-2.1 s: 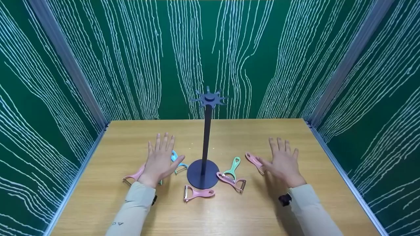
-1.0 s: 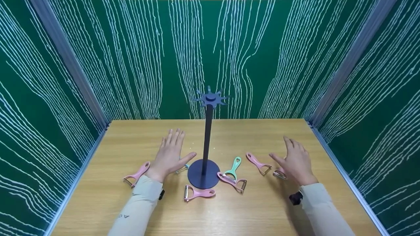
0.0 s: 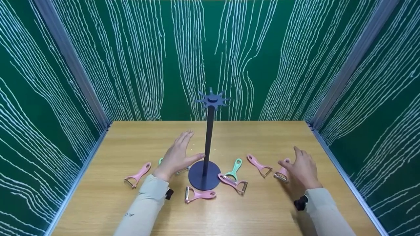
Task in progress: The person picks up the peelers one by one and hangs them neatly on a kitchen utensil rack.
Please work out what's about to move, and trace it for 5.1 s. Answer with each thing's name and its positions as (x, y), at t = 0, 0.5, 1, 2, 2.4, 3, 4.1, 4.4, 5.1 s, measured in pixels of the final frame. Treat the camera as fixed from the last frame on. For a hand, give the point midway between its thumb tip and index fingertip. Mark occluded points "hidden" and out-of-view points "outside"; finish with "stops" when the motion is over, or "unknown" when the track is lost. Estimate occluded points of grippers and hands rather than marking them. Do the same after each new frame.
pink peeler: (283, 170) (283, 170) (283, 170) (284, 168) (284, 167) (280, 166) (278, 165) (279, 162) (278, 156)
left hand: (208, 142) (214, 142) (217, 141) (221, 145) stops
right hand: (296, 153) (296, 157) (295, 159) (295, 162) (293, 165) (288, 168) (288, 167) (288, 164) (288, 155)

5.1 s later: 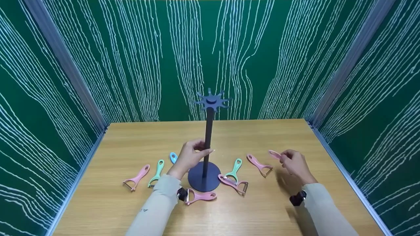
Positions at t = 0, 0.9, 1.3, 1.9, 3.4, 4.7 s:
pink peeler: (278, 156) (274, 150) (273, 148) (267, 144) (251, 135) (241, 128)
right hand: (289, 154) (283, 150) (281, 147) (275, 144) (258, 135) (247, 127)

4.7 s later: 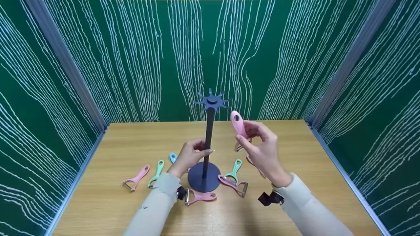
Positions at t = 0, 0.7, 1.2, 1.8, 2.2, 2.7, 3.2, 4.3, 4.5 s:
pink peeler: (241, 128) (231, 125) (223, 124) (221, 125) (216, 125) stops
right hand: (248, 128) (239, 124) (230, 123) (228, 125) (236, 126) (250, 130) (256, 134) (261, 146) (261, 148)

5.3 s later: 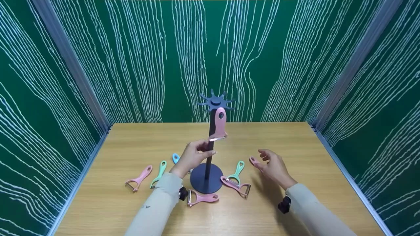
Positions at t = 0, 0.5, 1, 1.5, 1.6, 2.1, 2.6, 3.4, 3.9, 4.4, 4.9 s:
pink peeler: (255, 163) (255, 163) (257, 164) (257, 162) (256, 163) (257, 163) (256, 162) (258, 162) (257, 159) (256, 158) (253, 155)
right hand: (265, 155) (265, 159) (267, 163) (268, 163) (267, 164) (268, 162) (266, 159) (264, 161) (265, 157) (263, 155) (261, 152)

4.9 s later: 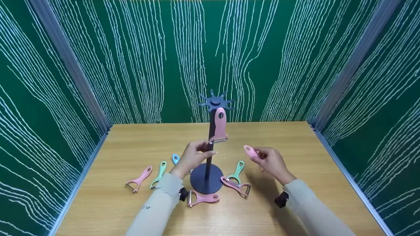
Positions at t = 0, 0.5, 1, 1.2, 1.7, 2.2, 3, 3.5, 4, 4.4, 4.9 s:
pink peeler: (253, 155) (252, 150) (249, 147) (249, 145) (248, 141) (248, 135) (251, 125) (251, 119) (244, 119) (238, 119) (232, 120)
right hand: (260, 152) (259, 149) (256, 146) (255, 145) (255, 141) (255, 134) (257, 123) (257, 117) (251, 117) (244, 116) (239, 118)

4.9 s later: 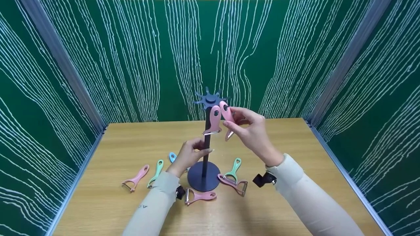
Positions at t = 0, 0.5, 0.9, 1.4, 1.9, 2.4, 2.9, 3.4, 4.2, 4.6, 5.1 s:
right hand: (234, 115) (233, 118) (233, 120) (239, 124) (247, 132) (246, 142) (245, 149) (245, 156) (243, 173) (243, 181) (246, 188)

